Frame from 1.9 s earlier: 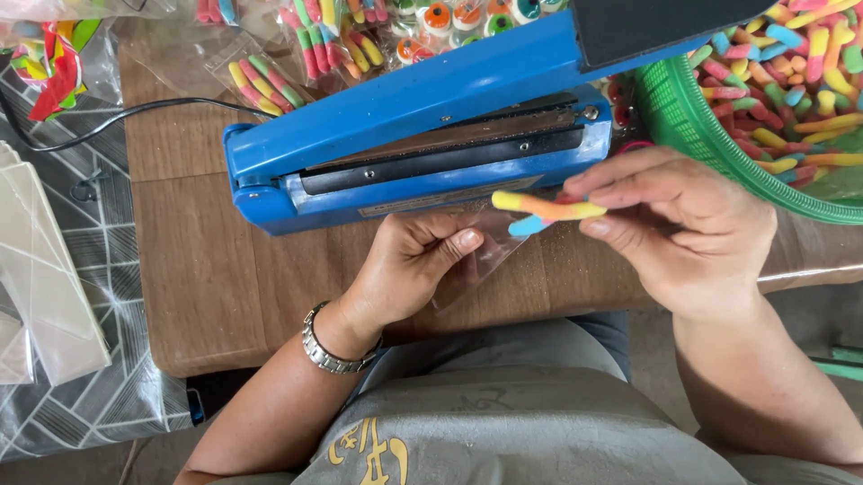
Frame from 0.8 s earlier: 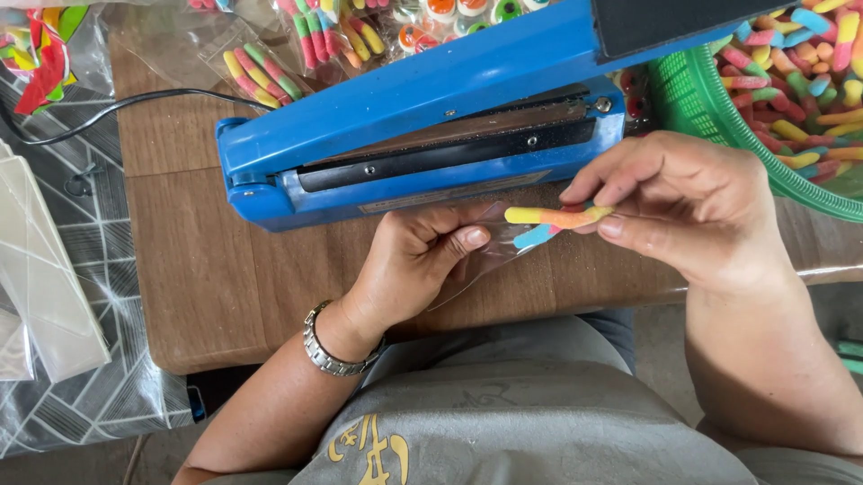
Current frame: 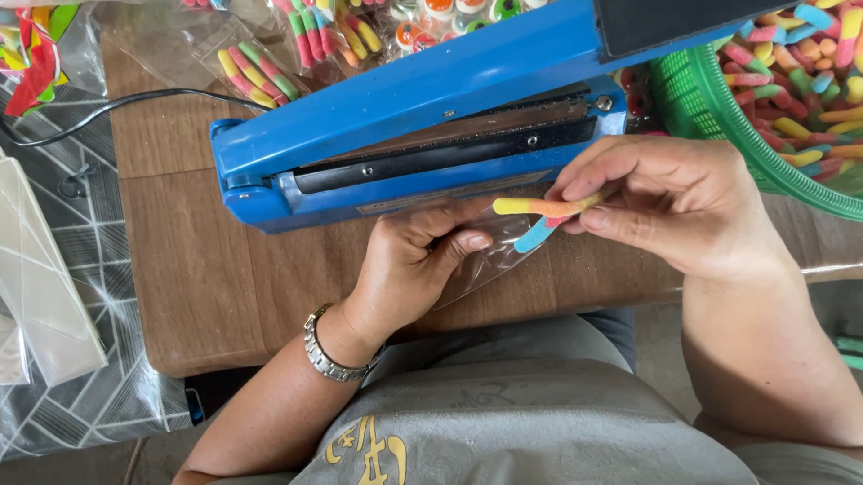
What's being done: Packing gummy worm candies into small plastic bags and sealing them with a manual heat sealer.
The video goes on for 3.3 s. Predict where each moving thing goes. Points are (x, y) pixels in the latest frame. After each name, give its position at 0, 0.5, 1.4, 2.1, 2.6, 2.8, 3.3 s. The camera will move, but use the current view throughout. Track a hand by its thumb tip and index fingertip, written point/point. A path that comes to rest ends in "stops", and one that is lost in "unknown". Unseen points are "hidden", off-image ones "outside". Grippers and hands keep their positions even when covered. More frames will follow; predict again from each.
small clear plastic bag: (485, 253) (495, 256) (489, 244) (491, 242) (505, 239) (495, 230) (494, 246)
yellow-orange and blue-pink gummy worm pair: (543, 216) (543, 218) (550, 214) (561, 200) (519, 214) (494, 213) (527, 224)
left hand: (485, 239)/(490, 199) (492, 246)/(488, 187) (480, 226)/(487, 226) (482, 226)/(487, 222) (495, 240)/(496, 215) (485, 240)/(484, 210) (493, 255)/(481, 247)
right hand: (586, 226)/(574, 195) (573, 209)/(561, 190) (578, 220)/(584, 198) (584, 203)/(587, 177) (541, 214)/(534, 197) (524, 199)/(496, 192) (532, 224)/(526, 199)

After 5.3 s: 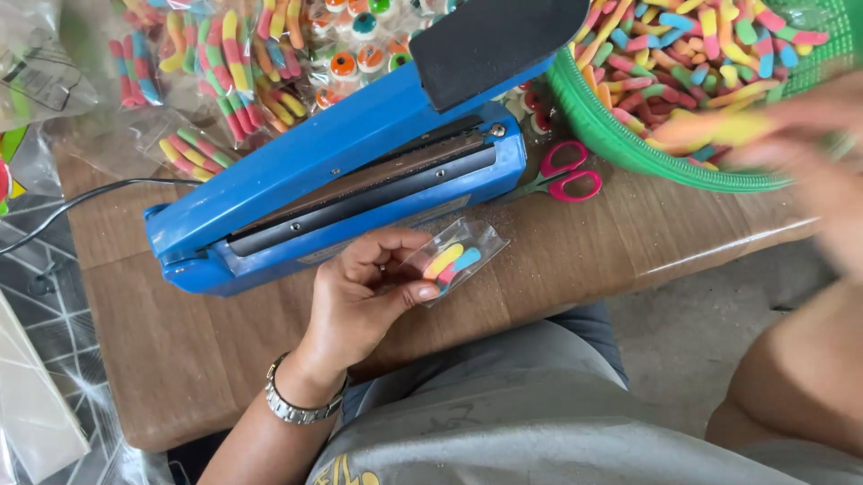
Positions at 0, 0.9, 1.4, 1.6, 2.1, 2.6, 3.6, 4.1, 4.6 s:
small clear plastic bag: (456, 259) (450, 258) (433, 263) (426, 261) (430, 268) (425, 262) (402, 215) (407, 220) (408, 221)
yellow-orange and blue-pink gummy worm pair: (450, 264) (454, 258) (439, 264) (432, 263) (432, 273) (424, 255) (409, 221) stops
orange-yellow gummy worm: (708, 129) (433, 262) (415, 266) (412, 265) (416, 272) (406, 257) (388, 228) stops
left hand: (435, 292)/(425, 240) (441, 288)/(432, 245) (439, 285)/(427, 233) (441, 291)/(422, 222) (447, 301)/(434, 246) (423, 280)/(417, 256) (426, 249)/(444, 260) (431, 245)/(443, 255) (435, 247)/(445, 257)
right hand: (749, 143)/(715, 121) (478, 283)/(453, 231) (446, 266)/(444, 241) (443, 262)/(445, 247) (440, 269)/(442, 262) (433, 267)/(436, 257) (495, 147)/(512, 127) unknown

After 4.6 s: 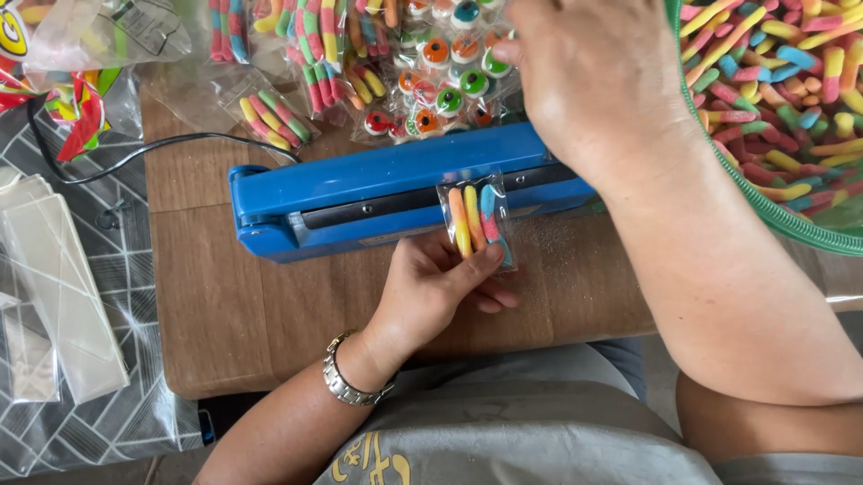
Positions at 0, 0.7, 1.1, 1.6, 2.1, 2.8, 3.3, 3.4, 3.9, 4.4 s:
blue heat sealer arm: hidden (430, 167) (427, 169) (427, 171) (437, 169) (470, 117) stops
yellow-orange and blue-pink gummy worm pair: (481, 217) (484, 225) (483, 226) (486, 228) (484, 225) (484, 226) (474, 226) (473, 234) (482, 219) (483, 223)
left hand: (500, 251)/(505, 262) (514, 280)/(525, 264) (517, 280)/(530, 264) (517, 281)/(532, 265) (515, 282)/(522, 278) (509, 286)/(525, 268) (498, 261)/(509, 294) (497, 268)/(509, 293) (500, 258)/(522, 267) (502, 263)/(521, 273)

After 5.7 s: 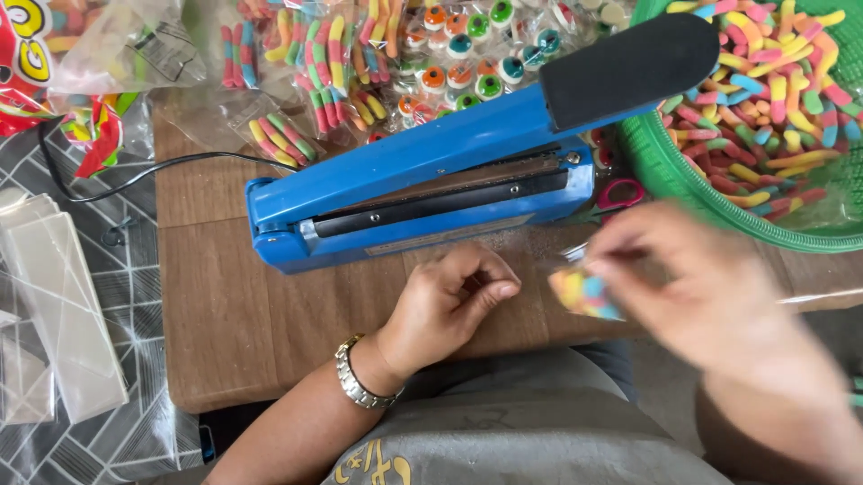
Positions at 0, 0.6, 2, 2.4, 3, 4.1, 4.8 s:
small clear plastic bag: (588, 286) outside hidden hidden hidden hidden hidden
long clear plastic bag: hidden hidden (46, 292) (70, 304) (1, 325) (534, 285) (555, 299)
left hand: (512, 289)/(506, 284) (509, 287)/(522, 285) (83, 324)/(32, 317) (47, 318)/(34, 322) (10, 298)/outside (451, 296)/(409, 271) (574, 275)/(564, 287)
right hand: (597, 268)/(602, 241) (822, 76)/(785, 43) unknown

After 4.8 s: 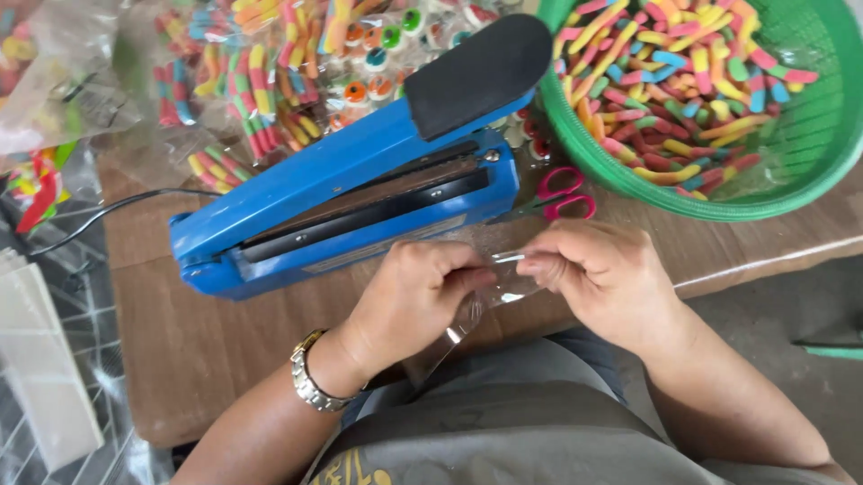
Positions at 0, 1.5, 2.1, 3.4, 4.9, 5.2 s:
long clear plastic bag: (472, 299) (454, 274) (456, 282) (477, 274) (461, 276) (461, 278)
pink-yellow and pink-green gummy worm pair: hidden (574, 170) (486, 234) (478, 253) stops
left hand: (495, 273)/(487, 285) (459, 248)/(460, 269) (459, 256)/(475, 228) (486, 278)/(468, 201) (486, 271)/(456, 200) (481, 267)/(444, 188)
right hand: (524, 252)/(528, 263) (577, 169)/(600, 142) (511, 241)/(498, 230) (665, 142)/(687, 135) (513, 207)/(517, 191) (499, 206)/(513, 197)

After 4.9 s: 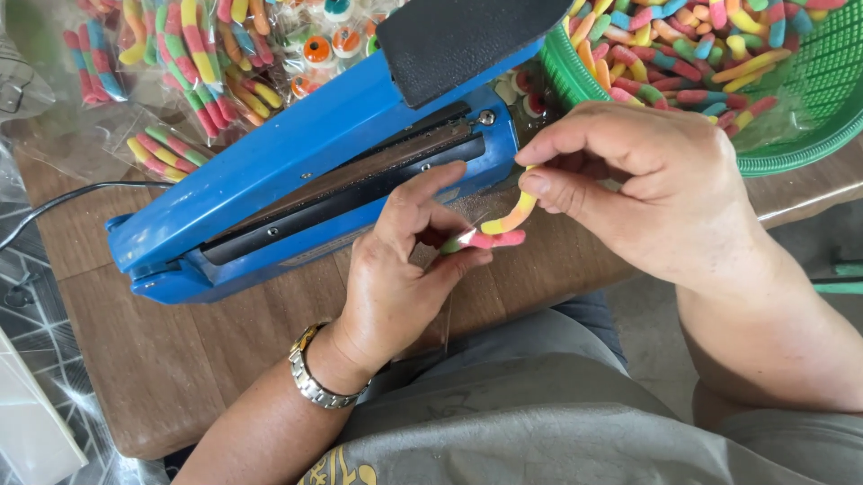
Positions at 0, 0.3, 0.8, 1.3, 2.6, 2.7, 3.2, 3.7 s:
long clear plastic bag: (465, 263) (465, 264) (473, 270) (469, 275) (468, 297) (471, 304) (630, 341) (548, 244)
pink-yellow and pink-green gummy worm pair: (483, 240) (477, 236) (477, 252) (468, 261) (467, 284) (467, 288) (580, 344) (513, 293)
yellow-orange gummy worm: (515, 213) (500, 212) (493, 224) (481, 238) hidden hidden (591, 332) (526, 277)
left hand: (492, 253)/(454, 174) (485, 249)/(438, 161) (494, 254)/(448, 162) (487, 257)/(438, 152) (491, 262)/(467, 174) (495, 268)/(463, 170) (518, 306)/(521, 218) (513, 298)/(518, 263)
right hand: (522, 179)/(526, 160) (504, 179)/(522, 167) (484, 202)/(500, 206) (478, 235)/(482, 225) (488, 257)/(490, 266) (475, 268)/(491, 257) (598, 281)/(613, 304) (595, 252)/(614, 235)

